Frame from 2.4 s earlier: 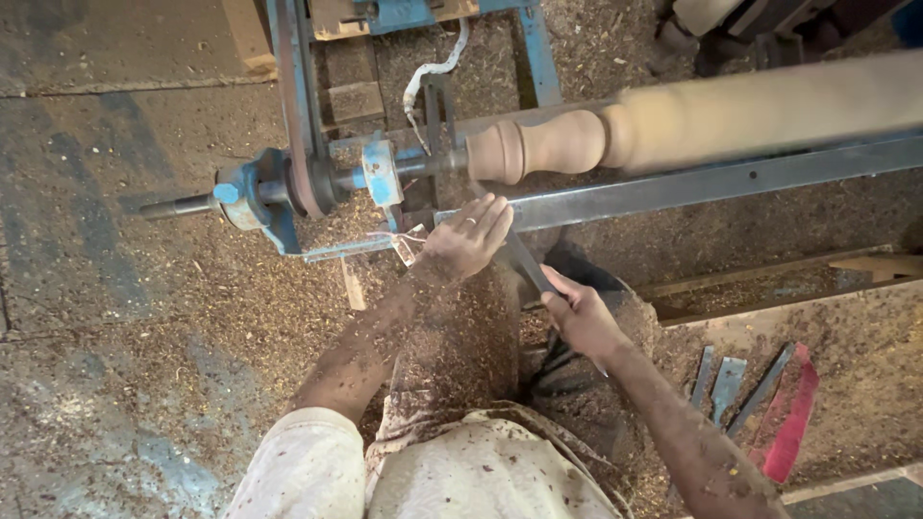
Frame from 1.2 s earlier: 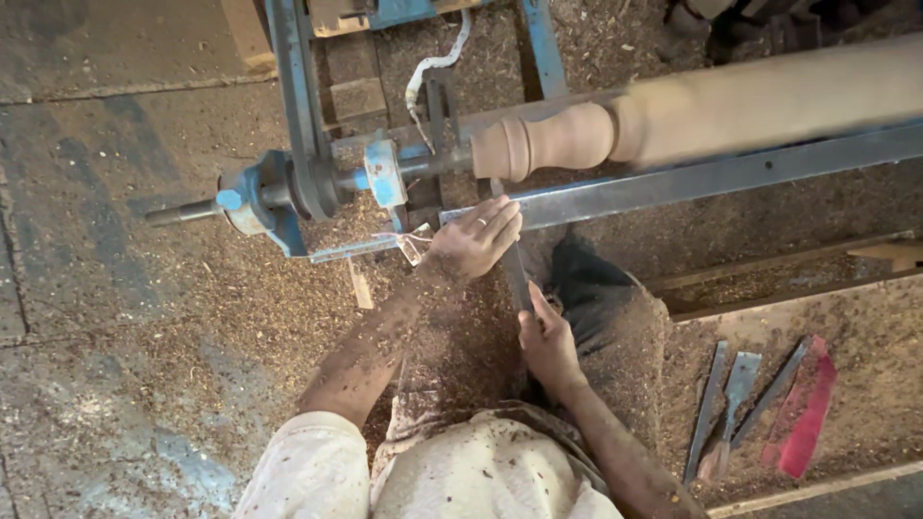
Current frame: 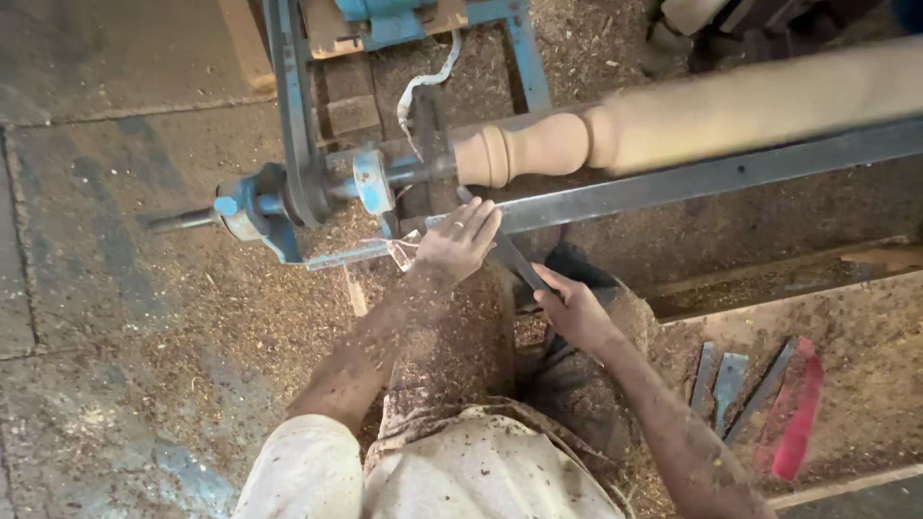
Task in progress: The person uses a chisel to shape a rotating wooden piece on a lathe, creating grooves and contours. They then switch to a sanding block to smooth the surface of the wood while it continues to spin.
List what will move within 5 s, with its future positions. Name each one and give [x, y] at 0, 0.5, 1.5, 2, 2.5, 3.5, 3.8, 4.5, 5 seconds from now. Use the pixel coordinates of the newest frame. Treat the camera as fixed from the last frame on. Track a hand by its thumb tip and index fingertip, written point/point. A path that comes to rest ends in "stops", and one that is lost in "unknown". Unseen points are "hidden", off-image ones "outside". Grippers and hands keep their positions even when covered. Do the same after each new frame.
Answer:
narrow flat steel chisel: [516, 262] [658, 343] [640, 352] stops
wide-bladed chisel with handle: [724, 399] [724, 399] [718, 409] [643, 241] [638, 215] [599, 235] [583, 238] [647, 230] [655, 211]
left hand: [494, 242]/[497, 211] [559, 307]/[553, 276] [490, 301]/[484, 290] [535, 258]/[567, 231] [545, 246]/[567, 212] [555, 237]/[551, 211] [553, 231]/[545, 211] [554, 260]/[568, 221] [561, 249]/[571, 208]
right hand: [537, 298]/[529, 268] [645, 399]/[661, 375] [666, 428]/[670, 435] [596, 293]/[605, 279] [596, 285]/[604, 255] [530, 308]/[556, 275] [513, 309]/[545, 276] [613, 284]/[608, 268] [622, 275]/[615, 239]

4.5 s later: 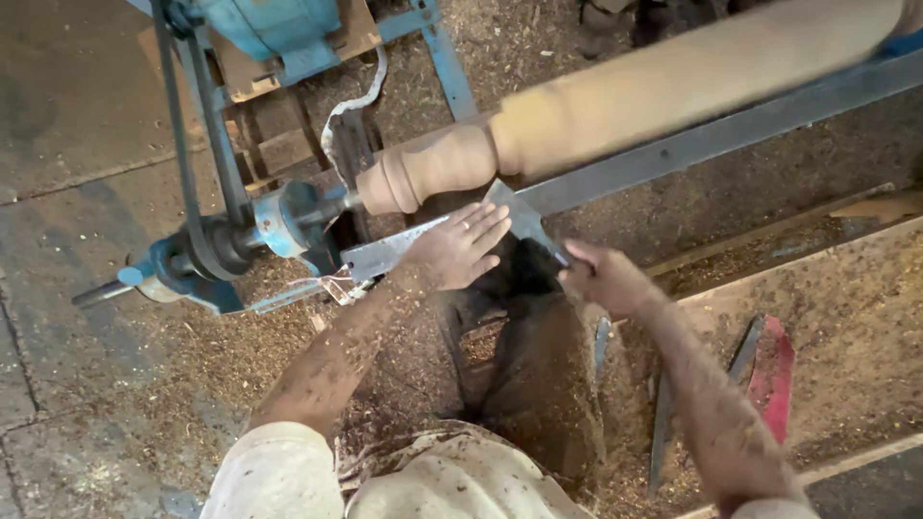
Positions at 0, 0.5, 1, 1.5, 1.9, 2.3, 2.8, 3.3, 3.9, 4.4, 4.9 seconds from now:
wide-bladed chisel with handle: [539, 236] [543, 219] [516, 237] [493, 250] [471, 260] [468, 259] [538, 221] [529, 227] [499, 246] [481, 255] [473, 258]
left hand: [494, 262]/[502, 220] [497, 250]/[501, 207] [498, 243]/[489, 208] [492, 232]/[482, 210] [488, 222]/[474, 211] [478, 223]/[468, 204] [488, 266]/[500, 221] [492, 257]/[494, 215] [483, 243]/[484, 215] stops
right hand: [561, 279]/[558, 261] [571, 267]/[564, 228] [529, 298]/[541, 253] [495, 310]/[515, 269] [462, 315]/[491, 277] [476, 310]/[478, 285] [575, 245]/[565, 230] [556, 271]/[555, 246] [528, 293]/[529, 261] [508, 302]/[511, 281] [499, 304]/[506, 277]

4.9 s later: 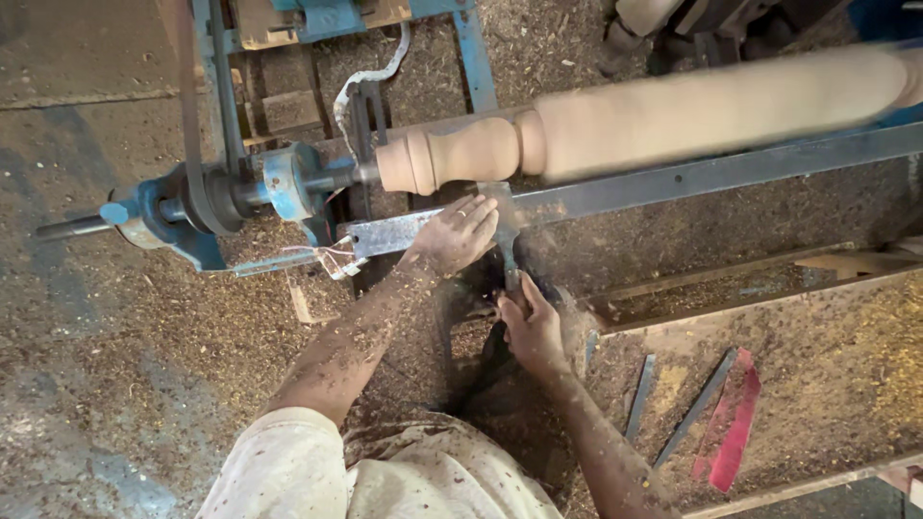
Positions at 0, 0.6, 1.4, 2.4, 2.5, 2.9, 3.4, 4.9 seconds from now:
wide-bladed chisel with handle: [508, 248] [500, 252] [657, 328] [627, 439] [630, 444] [608, 426] stops
red sandpaper strip: [738, 422] [738, 422] [738, 422] [738, 422] [738, 422] [738, 422] [709, 390] [481, 246]
left hand: [492, 241]/[494, 213] [490, 239]/[492, 215] [498, 176]/[485, 116] [458, 146]/[454, 80] unknown
right hand: [502, 302]/[510, 276] [494, 300]/[501, 272] [619, 374]/[625, 371] [554, 451]/[559, 451] [567, 452]/[564, 454] [629, 454]/[632, 462] [693, 424]/[718, 429] [481, 304]/[487, 265]

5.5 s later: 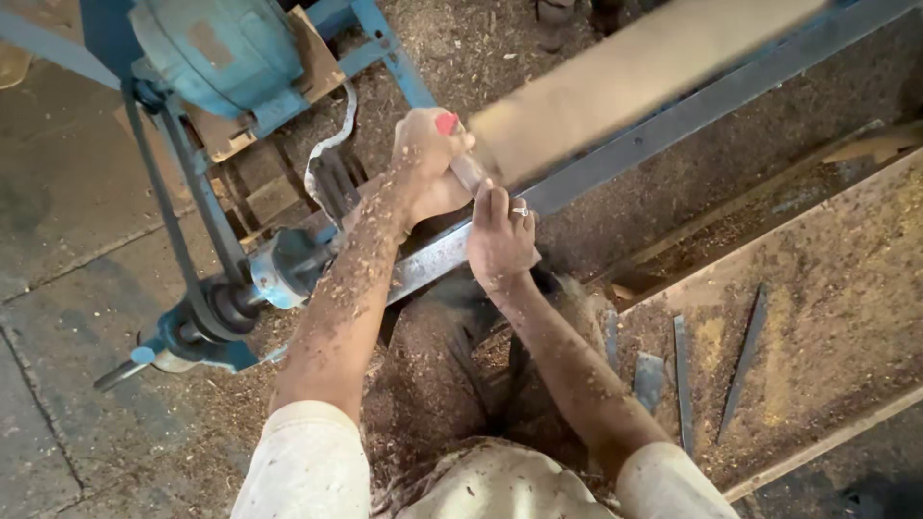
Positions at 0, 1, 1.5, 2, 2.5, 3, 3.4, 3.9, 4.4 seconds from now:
red sandpaper strip: [469, 172] [474, 168] [473, 175] [465, 185] [477, 187] [480, 178] [484, 179] [489, 179] [474, 179]
left hand: [469, 143]/[455, 142] [472, 137]/[453, 134] [473, 140]/[454, 139] [459, 156]/[439, 141] [473, 158]/[462, 149] [469, 151]/[468, 141] [477, 151]/[475, 143] [480, 158]/[472, 149] [459, 143]/[453, 137]
right hand: [483, 210]/[492, 182] [485, 213]/[500, 178] [485, 215]/[496, 184] [484, 221]/[485, 197] [477, 202]/[486, 212] [481, 190]/[486, 205] [483, 188]/[486, 202] [486, 188]/[487, 198] [473, 194]/[479, 199]

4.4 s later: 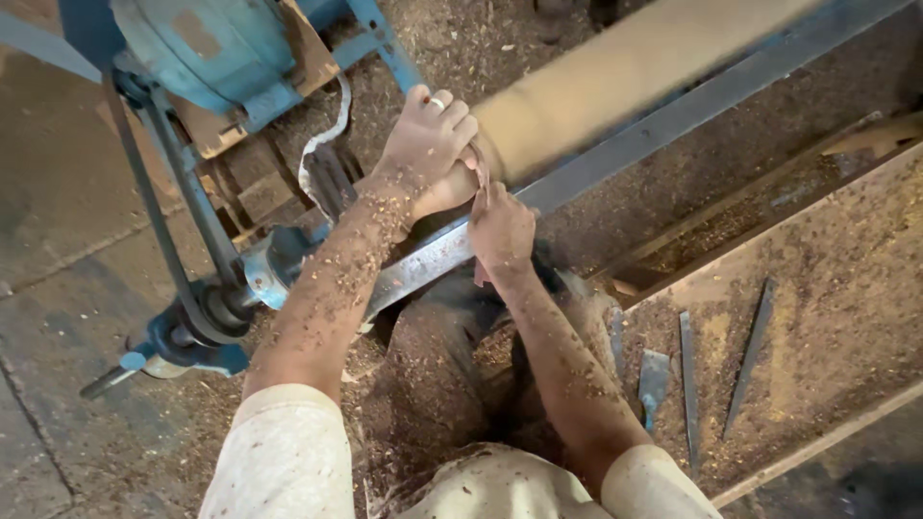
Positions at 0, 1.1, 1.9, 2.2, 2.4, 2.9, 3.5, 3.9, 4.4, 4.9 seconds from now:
red sandpaper strip: [482, 174] [494, 171] [493, 170] [474, 170] [480, 164] [459, 176] [456, 182] [453, 193] [467, 184] [453, 186]
left hand: [468, 138]/[463, 132] [474, 144]/[479, 127] [483, 149]/[478, 135] [478, 135]/[451, 125] [472, 171]/[463, 143] [458, 136]/[454, 163] [464, 183]/[448, 141] [453, 182]/[446, 145] [471, 160]/[463, 150] [454, 186]/[446, 143]
right hand: [481, 190]/[486, 195] [494, 182]/[499, 189] [495, 182]/[498, 190] [481, 207]/[484, 178] [472, 210]/[477, 174] [467, 213]/[476, 177] [464, 222]/[471, 185] [462, 227]/[466, 195] [462, 218]/[473, 185] [463, 228]/[466, 189]

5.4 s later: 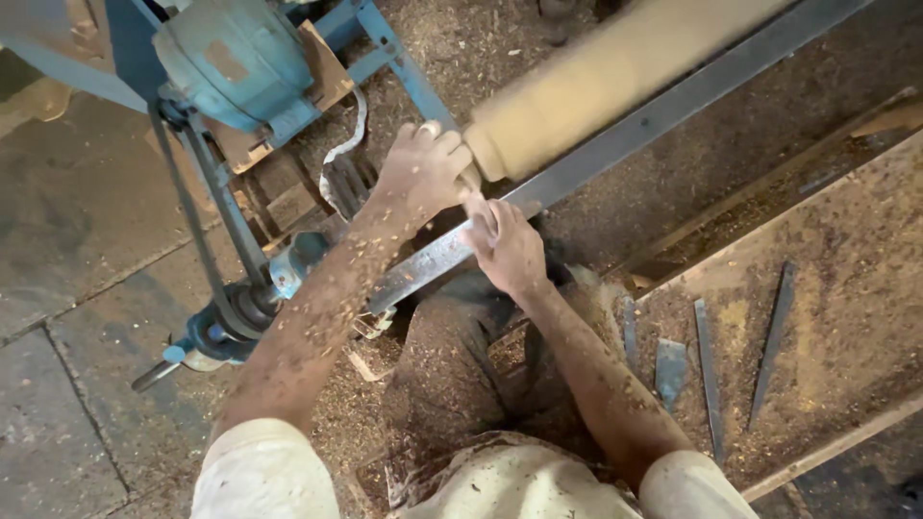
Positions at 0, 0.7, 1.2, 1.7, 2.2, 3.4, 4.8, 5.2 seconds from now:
red sandpaper strip: [475, 202] [491, 163] [494, 163] [502, 162] [505, 161] [476, 188] [487, 161] [468, 172]
left hand: [466, 185]/[459, 163] [477, 142]/[473, 128] [477, 146]/[477, 132] [492, 138]/[489, 125] [493, 144]/[481, 130] [464, 162]/[454, 151] [474, 147]/[463, 134] [464, 166]/[450, 137]
right hand: [468, 224]/[487, 204] [493, 174]/[501, 191] [496, 171]/[503, 189] [501, 165]/[506, 184] [502, 171]/[505, 173] [483, 202]/[488, 199] [500, 200]/[509, 170] [474, 209]/[476, 174]

